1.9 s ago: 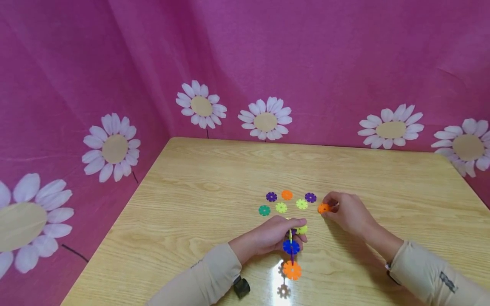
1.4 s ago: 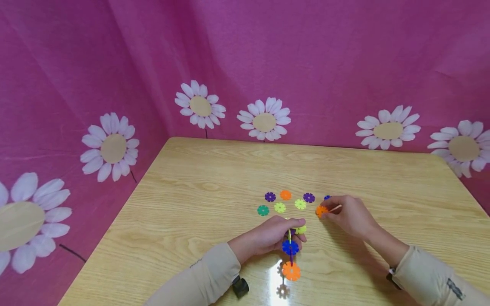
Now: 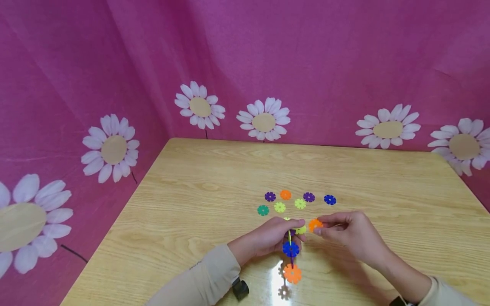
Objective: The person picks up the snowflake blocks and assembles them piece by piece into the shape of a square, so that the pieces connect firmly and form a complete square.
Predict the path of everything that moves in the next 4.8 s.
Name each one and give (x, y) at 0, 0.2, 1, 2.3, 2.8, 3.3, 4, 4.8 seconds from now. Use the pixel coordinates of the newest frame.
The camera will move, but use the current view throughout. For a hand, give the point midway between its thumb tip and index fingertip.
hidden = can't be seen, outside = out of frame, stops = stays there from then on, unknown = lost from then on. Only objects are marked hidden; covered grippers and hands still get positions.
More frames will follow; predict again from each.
orange snowflake block: (315, 225) (313, 227) (312, 229) (306, 223) (309, 222) (307, 222) stops
purple snowflake block: hidden hidden hidden hidden hidden hidden (302, 238) (311, 231)
left hand: (305, 229) (305, 229) (307, 228) (303, 221) (306, 219) (304, 217) stops
right hand: (317, 224) (315, 225) (314, 225) (315, 215) (297, 242) (295, 243) (302, 236) (314, 227)

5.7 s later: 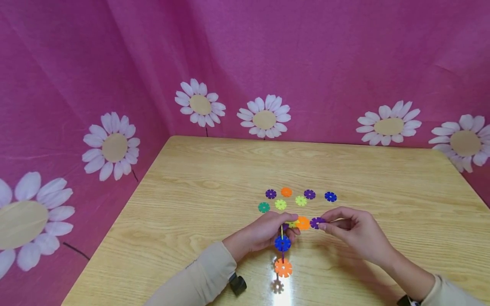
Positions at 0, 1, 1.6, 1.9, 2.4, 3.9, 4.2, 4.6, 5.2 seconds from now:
blue snowflake block: (331, 196) (331, 196) (331, 196) (331, 196) (331, 196) (330, 195) (329, 196) (329, 200) (325, 213)
right hand: (322, 221) (320, 226) (318, 221) (318, 219) (327, 203) (329, 195) (328, 195) (328, 198) (326, 212)

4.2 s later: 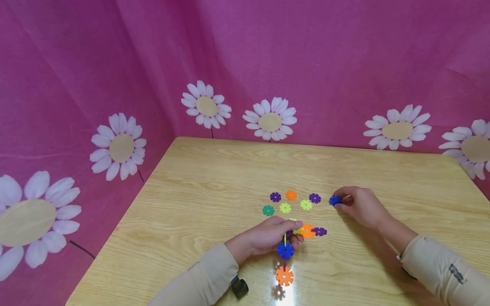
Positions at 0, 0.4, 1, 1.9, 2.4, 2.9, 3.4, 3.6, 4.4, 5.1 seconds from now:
multicolored snowflake block assembly: (286, 251) (286, 249) (283, 246) (284, 248) (285, 248) (284, 251) (292, 253) (299, 260) (300, 272) (296, 265)
orange snowflake block: (308, 231) (307, 230) (303, 226) (305, 228) (305, 229) (306, 230) (310, 230) (312, 231) (298, 236) (290, 234)
purple snowflake block: (320, 231) (320, 231) (315, 225) (317, 228) (317, 230) (318, 232) (321, 228) (322, 228) (305, 228) (295, 224)
blue snowflake block: (335, 201) (335, 204) (331, 217) (332, 228) (332, 231) (329, 233) (330, 227) (332, 226) (312, 223) (302, 217)
right hand: (333, 199) (334, 203) (332, 216) (334, 225) (334, 226) (331, 228) (331, 221) (329, 217) (311, 212) (299, 218)

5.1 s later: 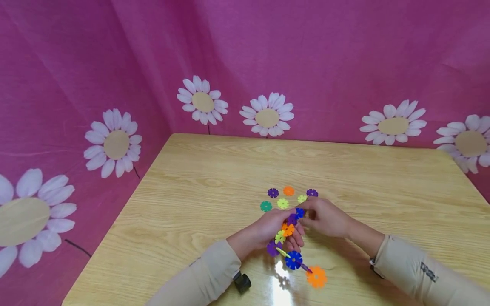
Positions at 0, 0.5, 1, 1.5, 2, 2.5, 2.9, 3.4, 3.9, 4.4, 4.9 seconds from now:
multicolored snowflake block assembly: (294, 260) (293, 260) (293, 260) (290, 260) (291, 261) (296, 265) (303, 270) (309, 273) (318, 279) (313, 279) (312, 279)
orange snowflake block: (288, 229) (287, 230) (287, 230) (285, 229) (286, 230) (290, 233) (291, 236) (293, 240) (294, 246) (290, 246) (289, 247)
purple snowflake block: (292, 220) (292, 221) (292, 220) (290, 220) (291, 221) (295, 223) (297, 225) (295, 229) (295, 235) (291, 235) (290, 236)
blue snowflake block: (300, 213) (299, 214) (299, 214) (296, 213) (297, 215) (301, 217) (302, 220) (298, 223) (295, 229) stops
yellow-green snowflake block: hidden hidden hidden (306, 212) (314, 217) (311, 219) (306, 219) (305, 220) (303, 227) stops
left hand: (301, 218) (300, 220) (299, 219) (297, 219) (299, 220) (302, 222) (304, 226) (304, 223) (310, 226) stops
right hand: (296, 214) (291, 217) (295, 215) (307, 210) (316, 213) (313, 218) (310, 218) (308, 217) (306, 215) (307, 220) (312, 209)

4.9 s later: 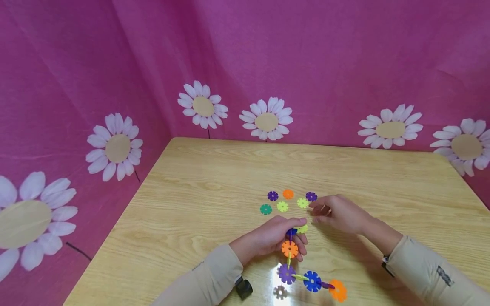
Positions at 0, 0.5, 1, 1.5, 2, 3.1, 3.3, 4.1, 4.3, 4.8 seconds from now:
multicolored snowflake block assembly: (312, 281) (312, 282) (312, 281) (310, 277) (310, 275) (312, 277) (312, 277) (316, 273) (327, 275) (334, 276)
orange snowflake block: (289, 249) (289, 249) (289, 248) (288, 246) (287, 245) (289, 248) (289, 248) (291, 246) (298, 253) (300, 257)
purple snowflake block: (290, 238) (290, 238) (290, 237) (288, 234) (288, 234) (290, 237) (289, 236) (290, 236) (294, 241) (296, 246)
yellow-green snowflake block: (303, 203) (301, 201) (301, 202) (302, 207) (309, 210) (309, 224) (309, 224) (307, 222) (308, 223) (306, 227)
right hand: (311, 211) (303, 201) (305, 202) (306, 203) (313, 207) (316, 219) (315, 220) (312, 216) stops

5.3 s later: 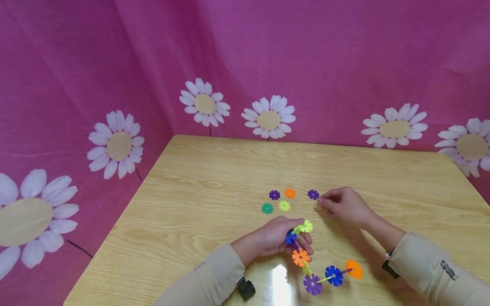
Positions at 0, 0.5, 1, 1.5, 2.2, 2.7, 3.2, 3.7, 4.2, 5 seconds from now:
multicolored snowflake block assembly: (334, 275) (333, 276) (331, 274) (331, 275) (331, 274) (331, 275) (329, 281) (329, 285) (332, 280) (329, 278)
purple snowflake block: (313, 195) (313, 194) (313, 194) (314, 197) (312, 206) (315, 216) (316, 222) stops
right hand: (318, 200) (315, 193) (314, 193) (316, 194) (314, 203) (319, 211) (320, 216) (321, 220) (321, 222) (317, 223)

